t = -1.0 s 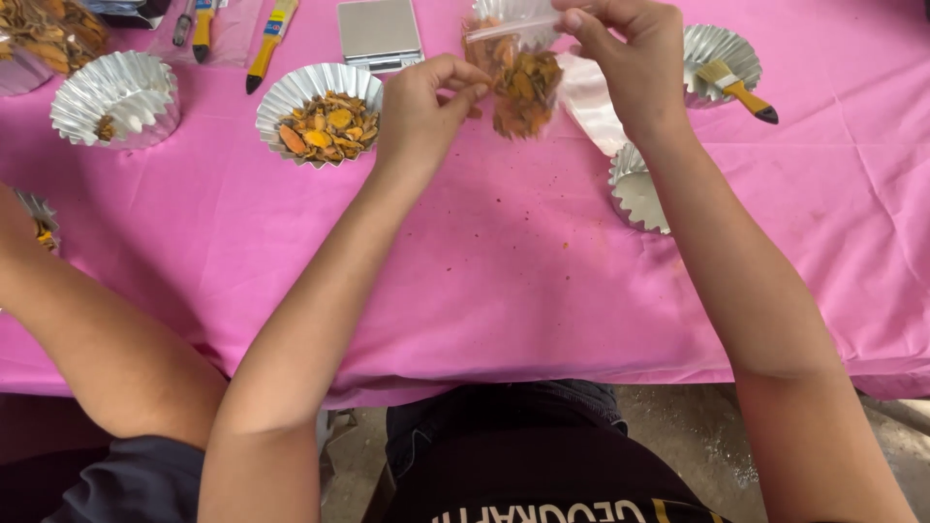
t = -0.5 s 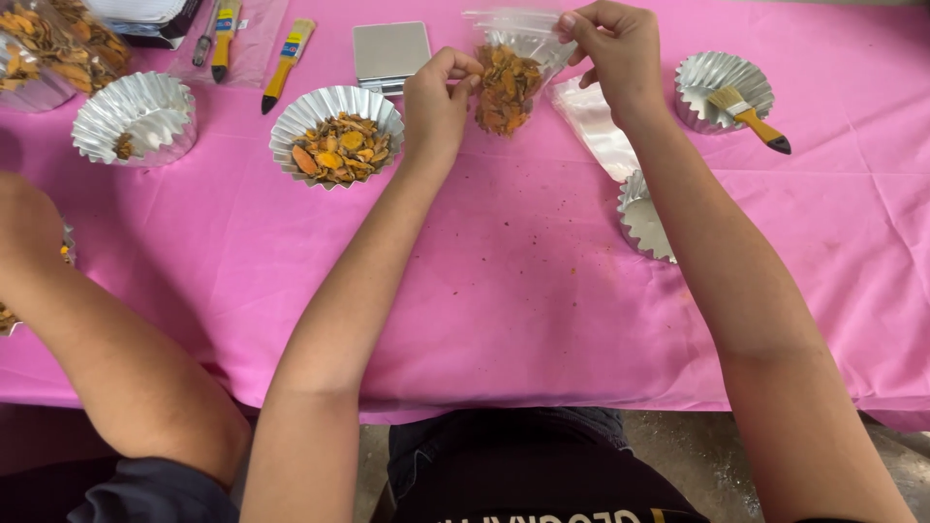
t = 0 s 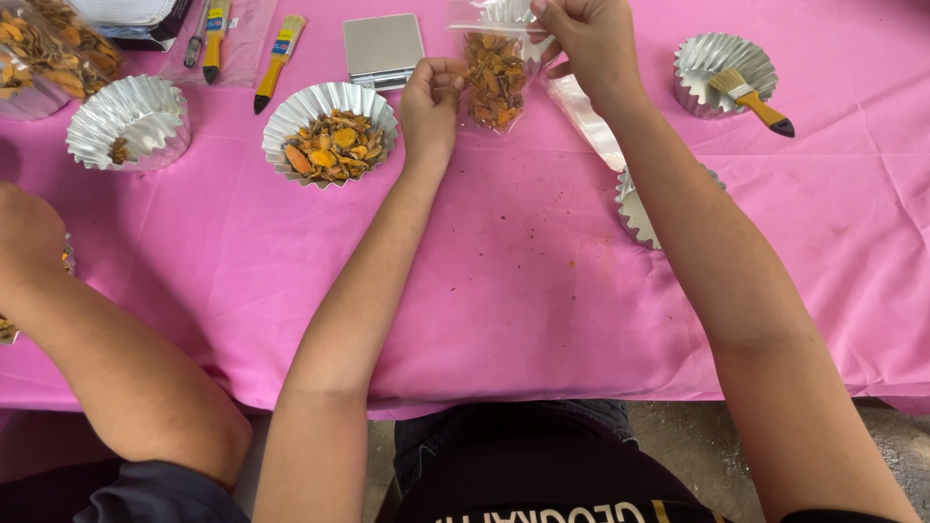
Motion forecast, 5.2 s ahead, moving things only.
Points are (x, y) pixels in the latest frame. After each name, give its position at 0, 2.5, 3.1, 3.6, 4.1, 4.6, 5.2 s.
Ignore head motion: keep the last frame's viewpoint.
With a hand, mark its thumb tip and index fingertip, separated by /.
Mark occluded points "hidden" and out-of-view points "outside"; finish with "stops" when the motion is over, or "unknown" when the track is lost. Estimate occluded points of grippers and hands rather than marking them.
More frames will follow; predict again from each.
clear zip bag of dried turmeric slices: (494, 70) (524, 54) (533, 50) (524, 70) (531, 66) (544, 68) (551, 83)
left hand: (456, 82)/(463, 70) (515, 106)/(511, 97) (510, 105)/(503, 96) (479, 122)/(459, 81) (509, 101)/(504, 74) (529, 112)/(538, 104) (573, 126)/(574, 110)

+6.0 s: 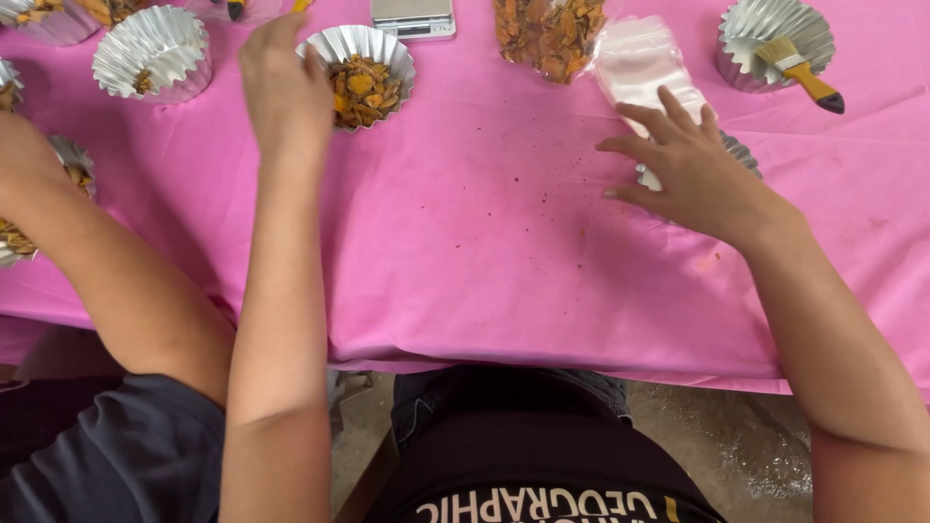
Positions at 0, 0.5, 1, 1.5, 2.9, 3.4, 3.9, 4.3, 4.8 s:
fluted metal tin of turmeric slices: (357, 78) (364, 77) (493, 172) (525, 218) (536, 251) stops
yellow-handled paintbrush: (801, 74) (801, 74) (801, 74) (793, 60) hidden (681, 186) (682, 155) (622, 179) (628, 176)
round yellow turmeric slice: (360, 84) (360, 84) (360, 84) (360, 84) (360, 84) (553, 274) stops
left hand: (312, 55)/(307, 20) (309, 91)/(304, 74) (438, 155)/(445, 133) (478, 176)/(487, 168) (524, 252)/(535, 240) (531, 263)/(534, 256) (519, 238)/(521, 230) (525, 244)/(525, 244) (520, 243)/(520, 248)
right hand: (614, 187)/(601, 147) (718, 127)/(713, 122) (721, 138)/(702, 132) (807, 60)/(797, 106) unknown

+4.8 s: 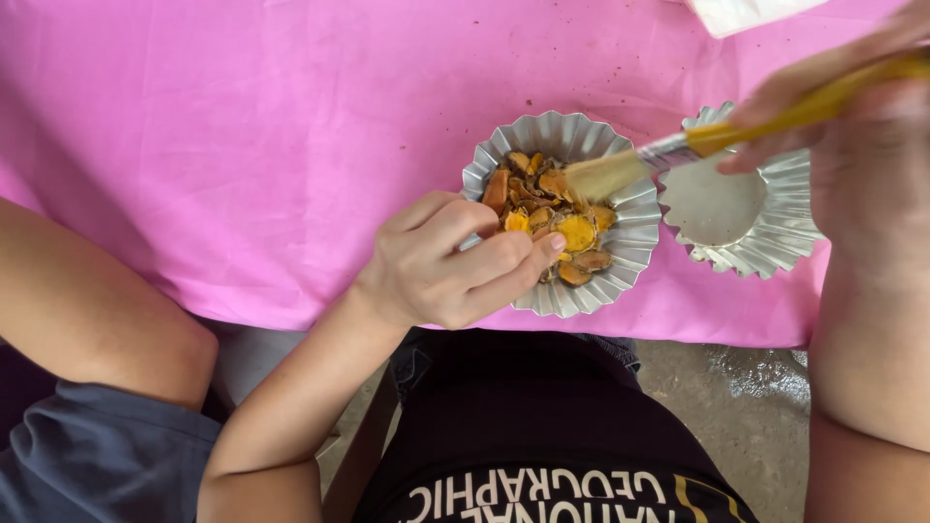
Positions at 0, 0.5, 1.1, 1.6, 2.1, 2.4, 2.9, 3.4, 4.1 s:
yellow-handled paintbrush: (727, 135) (727, 147) (727, 151) (746, 191) (687, 215) (698, 225) (685, 227) (772, 169) (778, 147)
round yellow turmeric slice: (575, 232) (575, 236) (560, 212) (549, 194) hidden hidden hidden hidden (587, 263)
left hand: (547, 233)/(549, 245) (547, 228)/(547, 245) (547, 230)/(537, 244) (537, 199)/(542, 177) (532, 197)/(539, 177) (530, 199)/(537, 179) (521, 198)/(535, 173) (571, 242)/(569, 252) (584, 265)/(581, 274)
right hand: (881, 95)/(829, 67) (859, 97)/(830, 60) (851, 109)/(826, 65) (869, 225)/(809, 196) (807, 241)/(792, 205) (843, 251)/(787, 219) (859, 258)/(815, 248) outside/(907, 67) outside/(911, 64)

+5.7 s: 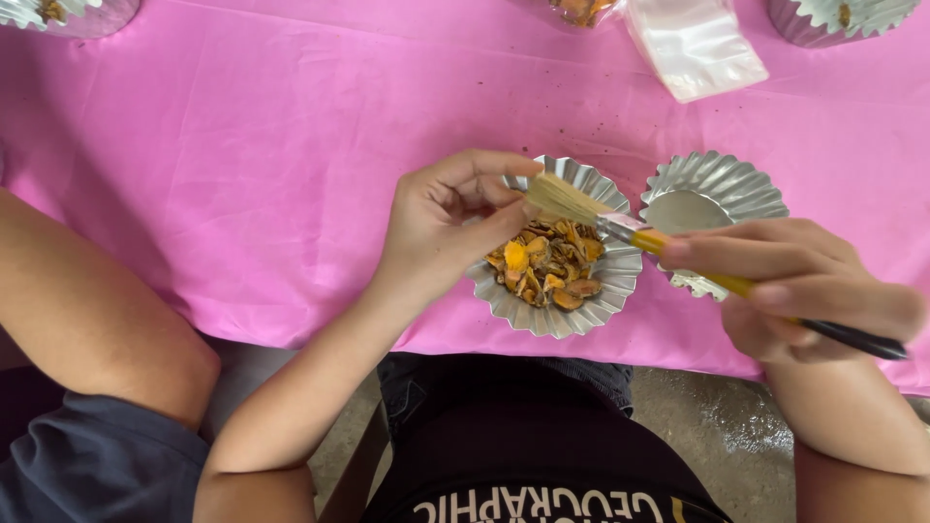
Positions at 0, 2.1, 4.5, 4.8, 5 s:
yellow-handled paintbrush: (686, 259) (854, 168) (702, 275) (750, 248) (711, 239)
oblong orange turmeric slice: hidden hidden (548, 200) (570, 204) (549, 188)
left hand: (536, 211)/(536, 169) (527, 210)/(531, 228) (538, 201)/(532, 204) (552, 207)/(541, 210) (549, 202)/(537, 203)
right hand: (740, 316)/(718, 304) outside/(919, 150) (835, 377)/(809, 317) (890, 348)/(881, 306) (799, 269)/(739, 242)

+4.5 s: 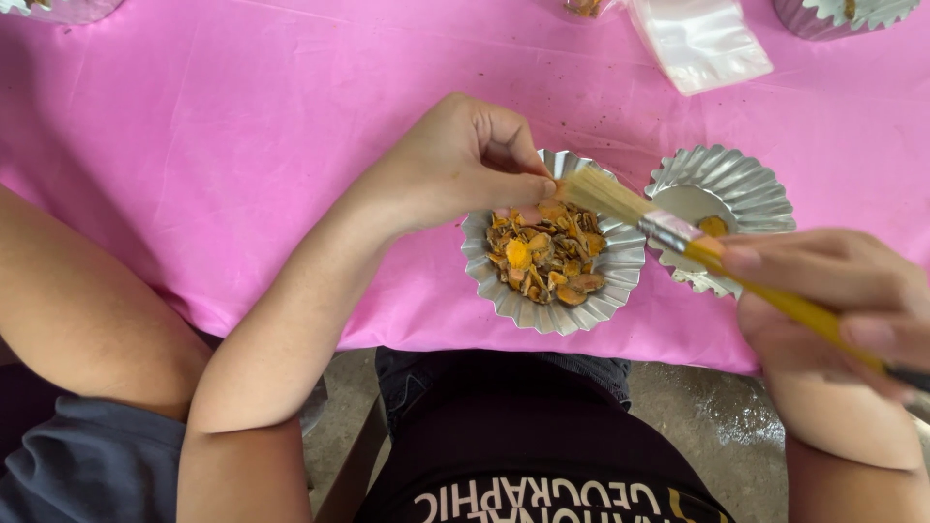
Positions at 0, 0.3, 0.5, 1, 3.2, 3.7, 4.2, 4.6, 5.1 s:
yellow-handled paintbrush: (727, 267) (784, 238) (737, 230) (827, 162) (609, 185) (609, 185) (609, 185) (632, 188) (790, 147)
oblong orange turmeric slice: (564, 190) (585, 195) (563, 178) (632, 205) (633, 249) (628, 232) (632, 219) (663, 261) (573, 204)
left hand: (552, 192)/(546, 194) (567, 197)/(555, 201) (563, 192)/(551, 193) (591, 194)/(595, 208) (612, 227)/(612, 209) (608, 216)/(610, 199) (606, 211)/(611, 186) (617, 263)/(634, 274) (554, 193)/(557, 181)
right hand: (854, 371)/(831, 311) (915, 342)/(909, 300) (819, 262)/(757, 234) outside/(894, 115) outside unknown

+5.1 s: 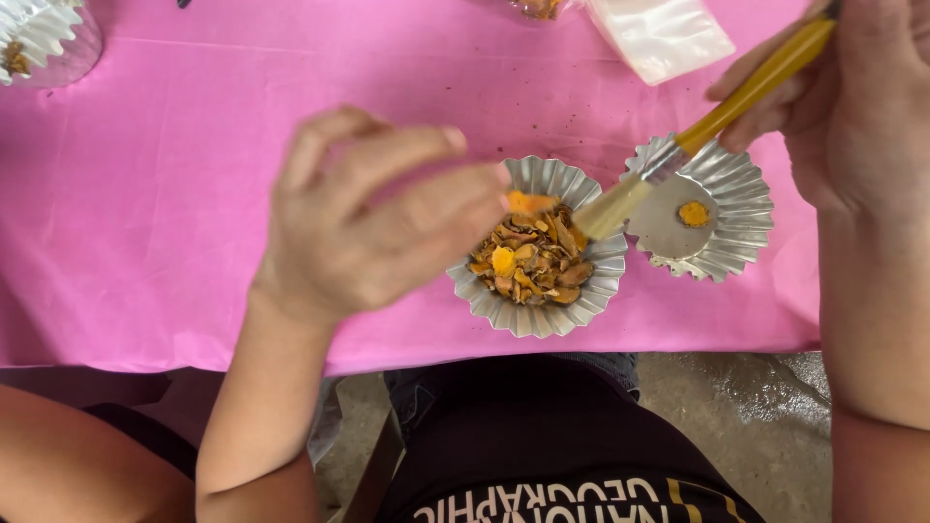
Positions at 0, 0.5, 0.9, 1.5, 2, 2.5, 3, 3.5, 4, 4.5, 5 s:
yellow-handled paintbrush: (705, 131) (693, 173) (692, 163) (706, 176) (693, 182) (717, 163) (697, 175) (761, 141) (715, 174) (754, 135) (731, 189)
oblong orange turmeric slice: (529, 203) (553, 240) (563, 239) (558, 228) (560, 225) (567, 241) (564, 228) (567, 234) (555, 229) (554, 210) (525, 184)
left hand: (512, 194)/(507, 183) (523, 236)/(536, 239) (530, 233)/(541, 238) (532, 225)/(538, 232) (542, 229)/(543, 235) (543, 253)/(553, 247) (544, 229)/(548, 237) (531, 235)/(549, 236) (540, 219)/(544, 227) (532, 210)/(529, 201) (502, 199)/(497, 194)
right hand: outside/(775, 40) (784, 122)/(787, 94) (785, 104)/(788, 80) (799, 103)/(786, 93) (786, 111)/(773, 102) (799, 92)/(796, 76) (767, 102)/(765, 88) (839, 66)/(823, 59) (785, 83)/(765, 77) (892, 64)/(852, 57) (849, 205)/(828, 196)

